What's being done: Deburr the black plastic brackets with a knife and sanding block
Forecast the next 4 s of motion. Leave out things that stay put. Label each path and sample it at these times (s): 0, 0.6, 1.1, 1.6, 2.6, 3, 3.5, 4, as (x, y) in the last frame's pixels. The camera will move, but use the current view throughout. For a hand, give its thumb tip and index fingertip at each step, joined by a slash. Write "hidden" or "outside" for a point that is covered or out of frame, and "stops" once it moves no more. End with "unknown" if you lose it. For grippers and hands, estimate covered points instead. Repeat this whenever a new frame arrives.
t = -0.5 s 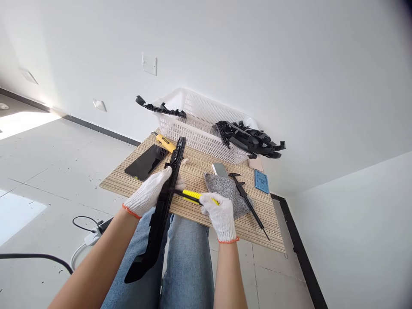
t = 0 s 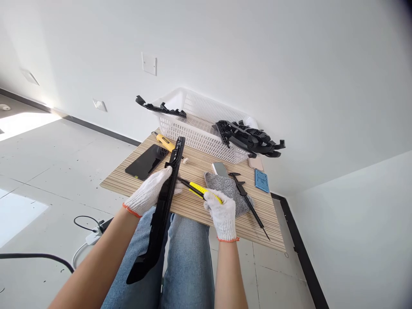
long black plastic bracket: (162, 209) (163, 205) (160, 208) (159, 207) (151, 224) (149, 227) (160, 227) (151, 236)
yellow and black utility knife: (200, 191) (210, 183) (205, 184) stops
left hand: (173, 167)/(178, 176) (173, 164)/(176, 175) (184, 181)/(180, 181) (174, 167)/(177, 176) (157, 158)/(170, 162) (169, 175)/(168, 158) (169, 167)/(169, 164) (172, 172)/(172, 162)
right hand: (201, 195)/(199, 194) (218, 185)/(213, 193) (213, 185)/(211, 196) stops

